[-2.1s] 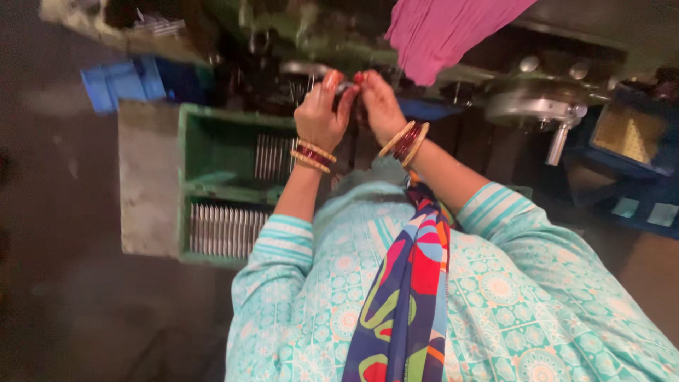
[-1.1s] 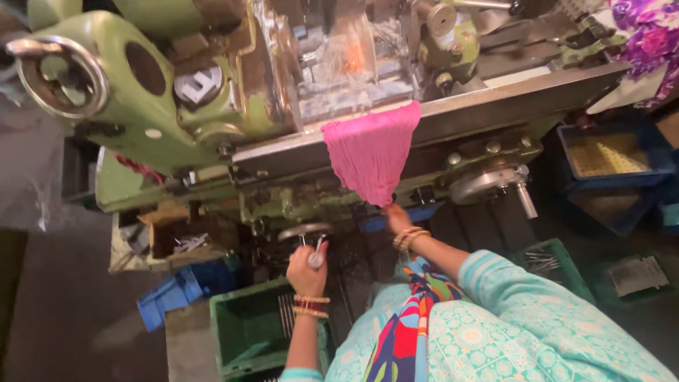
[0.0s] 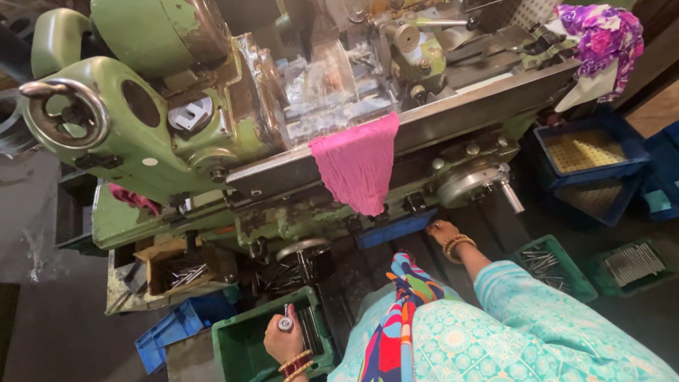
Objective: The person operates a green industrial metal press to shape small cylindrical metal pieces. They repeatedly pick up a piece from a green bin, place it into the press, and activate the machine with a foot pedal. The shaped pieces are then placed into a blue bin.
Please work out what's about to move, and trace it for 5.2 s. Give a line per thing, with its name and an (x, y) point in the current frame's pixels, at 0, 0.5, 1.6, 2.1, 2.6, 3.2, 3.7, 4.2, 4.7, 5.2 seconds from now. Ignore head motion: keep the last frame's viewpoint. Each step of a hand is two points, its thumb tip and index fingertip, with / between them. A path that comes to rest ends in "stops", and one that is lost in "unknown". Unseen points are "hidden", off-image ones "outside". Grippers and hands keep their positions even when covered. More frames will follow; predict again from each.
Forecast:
steel shaft: (286, 314) (290, 309) (319, 297) (335, 185) (344, 141) (351, 110) (350, 116) (352, 115) (348, 114) (338, 122)
small metal drive clamp: (285, 324) (289, 318) (316, 306) (325, 188) hidden hidden hidden hidden hidden hidden
tailstock lever with black knob: (443, 22) (443, 22) (443, 22) (457, 51) (466, 68) (452, 64) (454, 65) (455, 66) (455, 66) (447, 73)
left hand: (290, 305)/(288, 326) (296, 301)/(291, 321) (322, 288)/(314, 302) (350, 170)/(325, 183) unknown
right hand: (425, 225)/(427, 228) (440, 238)/(443, 240) (411, 225)/(410, 224) (498, 84)/(500, 81) (499, 79)/(495, 70) (487, 79)/(477, 76) (488, 83)/(476, 75) (489, 84)/(475, 74) (490, 81)/(480, 77) (484, 88)/(480, 86)

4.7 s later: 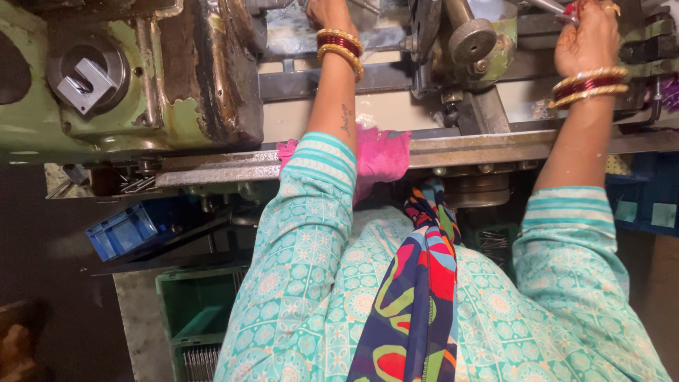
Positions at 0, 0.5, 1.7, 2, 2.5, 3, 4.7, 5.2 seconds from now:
steel shaft: (363, 5) (346, 11) (328, 7) outside (335, 19) outside hidden hidden
steel shaft: hidden hidden (348, 24) (356, 20) (347, 43) (362, 22) (234, 272) (227, 296)
small metal drive clamp: hidden hidden hidden outside (295, 23) (311, 3) hidden hidden
small metal drive clamp: hidden hidden hidden hidden hidden hidden (248, 247) (234, 287)
tailstock lever with black knob: (550, 6) (532, 8) hidden hidden (514, 20) hidden hidden hidden
left hand: outside outside/(325, 3) outside outside (296, 9)/(299, 14) outside (270, 227)/(250, 219) (262, 258)/(256, 248)
right hand: (584, 31)/(574, 19) (568, 36)/(564, 28) (580, 26)/(579, 28) (560, 44)/(564, 33) (551, 43)/(553, 35) outside (281, 212)/(282, 217) (266, 251)/(274, 261)

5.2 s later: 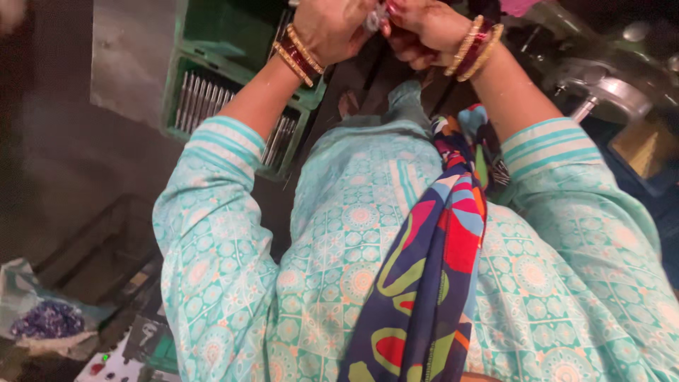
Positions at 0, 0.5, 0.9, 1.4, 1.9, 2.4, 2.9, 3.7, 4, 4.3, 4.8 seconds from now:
steel shaft: (372, 21) (322, 29) (299, 32) hidden hidden hidden hidden hidden hidden hidden hidden
steel shaft: hidden hidden hidden hidden hidden (290, 122) outside (443, 4) outside outside (438, 26)
small metal drive clamp: (375, 20) outside outside outside outside outside outside outside outside outside (427, 25)
left hand: (368, 26)/(375, 2) (382, 2)/(361, 3) (302, 40)/(301, 31) (260, 68)/(256, 61) (305, 131)/(297, 108) (288, 138)/(286, 124) (299, 11)/(296, 4) outside outside outside (469, 12)/(438, 9)
right hand: (387, 15)/(390, 38) outside/(401, 1) outside outside outside outside outside outside outside outside outside/(437, 38)

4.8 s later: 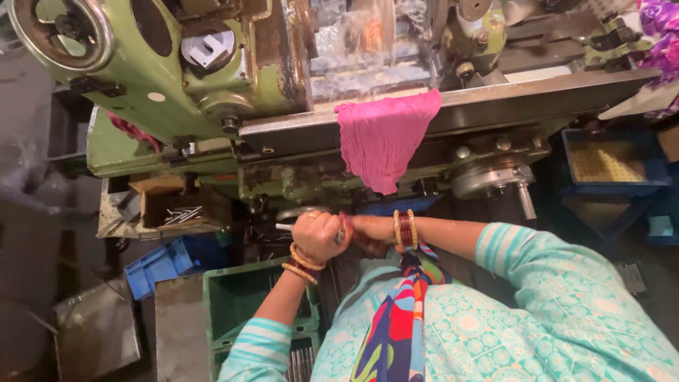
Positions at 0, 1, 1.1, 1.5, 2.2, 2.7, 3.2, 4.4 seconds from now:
steel shaft: (339, 236) (258, 275) (259, 277) (265, 279) (297, 267) (381, 164) (391, 66) (386, 46)
small metal drive clamp: (341, 236) (255, 284) (258, 286) (262, 289) (293, 275) (376, 176) hidden hidden
left hand: (350, 222)/(333, 230) (262, 265)/(274, 271) (267, 267)/(276, 271) (272, 272)/(279, 279) (308, 259)/(309, 271) (398, 152)/(386, 160) (370, 32)/(375, 42) (358, 31)/(367, 37)
right hand: (345, 212)/(357, 235) (461, 230)/(465, 234) (448, 224)/(451, 229) (445, 238)/(450, 243) (432, 220)/(429, 224) (513, 102)/(508, 105) unknown

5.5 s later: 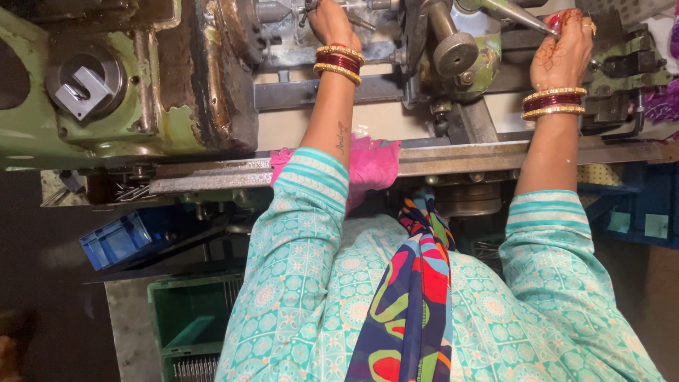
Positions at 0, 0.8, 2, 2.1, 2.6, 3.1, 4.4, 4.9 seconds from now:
steel shaft: (355, 3) (349, 2) (338, 29) (336, 26) (338, 54) hidden hidden hidden
tailstock lever with black knob: (525, 17) (522, 14) (516, 30) (517, 29) (533, 16) hidden hidden hidden
left hand: outside/(334, 6) outside (307, 0)/(310, 6) outside/(309, 5) (334, 9)/(326, 12) unknown
right hand: (561, 43)/(551, 28) (554, 40)/(552, 41) (539, 56)/(546, 47) (543, 53)/(550, 41) (604, 126)/(607, 113) (541, 159)/(539, 155) (280, 252)/(286, 252) unknown

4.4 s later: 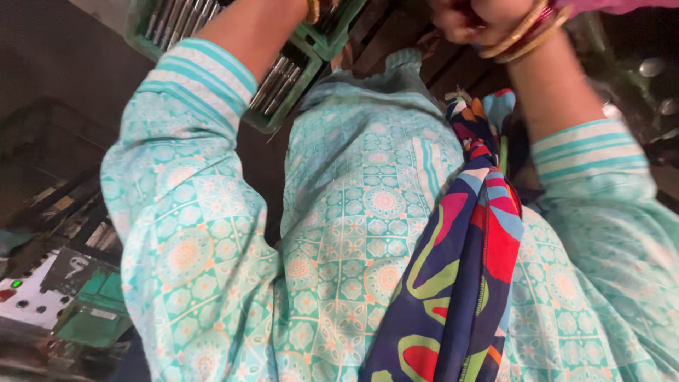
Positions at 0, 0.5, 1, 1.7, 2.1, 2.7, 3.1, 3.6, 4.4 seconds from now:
steel shaft: hidden hidden hidden (264, 74) (229, 24) outside outside (468, 5) (509, 3)

